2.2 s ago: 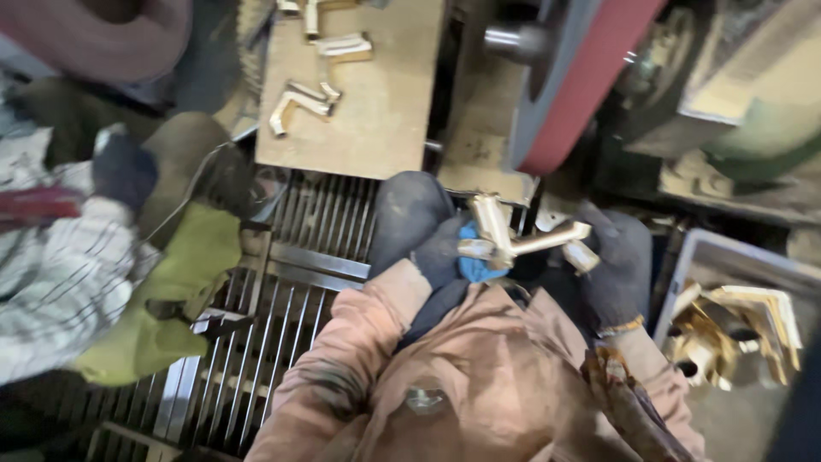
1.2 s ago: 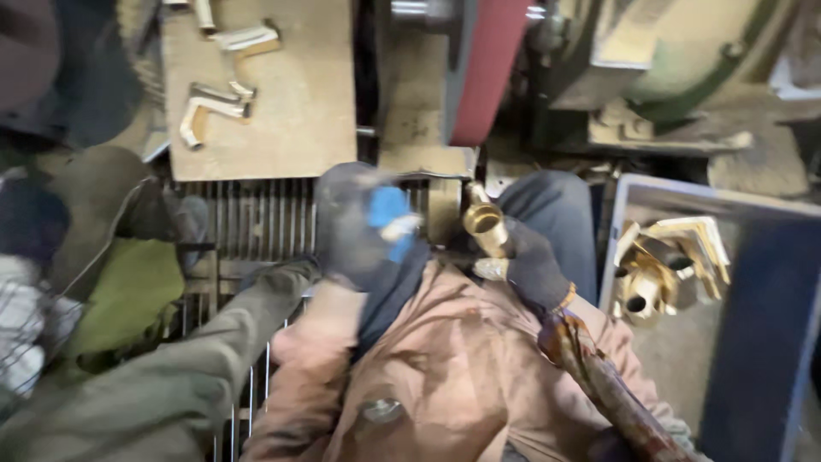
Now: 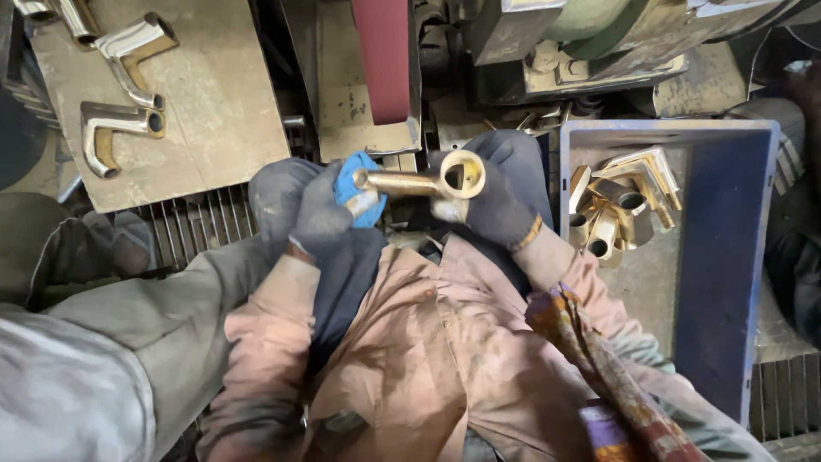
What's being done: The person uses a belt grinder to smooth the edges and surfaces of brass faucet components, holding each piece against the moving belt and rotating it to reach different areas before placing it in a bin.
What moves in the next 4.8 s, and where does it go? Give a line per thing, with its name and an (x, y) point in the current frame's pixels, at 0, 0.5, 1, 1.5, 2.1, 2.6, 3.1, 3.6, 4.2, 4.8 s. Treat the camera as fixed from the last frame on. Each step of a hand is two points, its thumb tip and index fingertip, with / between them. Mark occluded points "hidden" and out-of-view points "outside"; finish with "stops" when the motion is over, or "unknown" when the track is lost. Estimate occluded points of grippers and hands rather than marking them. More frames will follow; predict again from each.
brass faucet body: (436, 184) (429, 134) (427, 130) (426, 137) (421, 129) (423, 134) (431, 122) (427, 138) (421, 126) (422, 123)
blue cloth rag: (359, 190) (360, 155) (367, 162) (374, 169) (356, 161) (373, 166) (368, 159) (374, 173) (363, 160) (360, 156)
left hand: (375, 197)/(366, 171) (373, 149)/(365, 126) (374, 149)/(374, 141) (381, 148)/(381, 149) (365, 155)/(359, 132) (379, 147)/(378, 136) (374, 146)/(372, 134) (382, 151)/(385, 146) (369, 145)/(366, 129) (367, 146)/(364, 127)
right hand: (435, 210)/(438, 165) (429, 144)/(434, 120) (435, 119)/(431, 125) (437, 109)/(431, 130) (427, 125)/(424, 121) (438, 108)/(433, 133) (441, 114)/(437, 119) (438, 110)/(428, 127) (431, 106)/(420, 116) (431, 109)/(422, 117)

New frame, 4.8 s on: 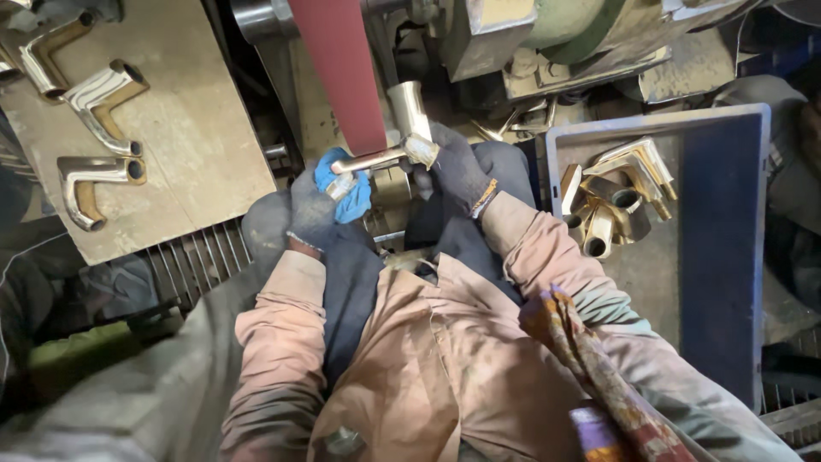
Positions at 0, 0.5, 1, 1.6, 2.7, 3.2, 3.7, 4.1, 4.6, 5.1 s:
brass faucet body: (404, 148) (397, 160) (394, 155) (393, 152) (390, 156) (401, 154) (405, 157) (416, 211) (403, 179) (389, 162)
blue cloth rag: (344, 186) (348, 194) (338, 191) (336, 184) (336, 191) (349, 193) (354, 195) (346, 231) (334, 209) (332, 195)
left hand: (350, 176)/(345, 156) (347, 169)/(346, 163) (339, 172)/(333, 159) (336, 169)/(332, 155) (336, 173)/(332, 160) (348, 171)/(347, 165) (356, 171)/(358, 160) (357, 229)/(357, 222) (346, 210)/(335, 182) (337, 183)/(327, 162)
right hand: (411, 136)/(403, 144) (401, 127)/(393, 146) (406, 130)/(395, 151) (406, 134)/(395, 151) (401, 130)/(395, 156) (416, 124)/(398, 141) (417, 126)/(405, 146) (424, 224)/(419, 207) (414, 197)/(407, 163) (395, 168)/(390, 145)

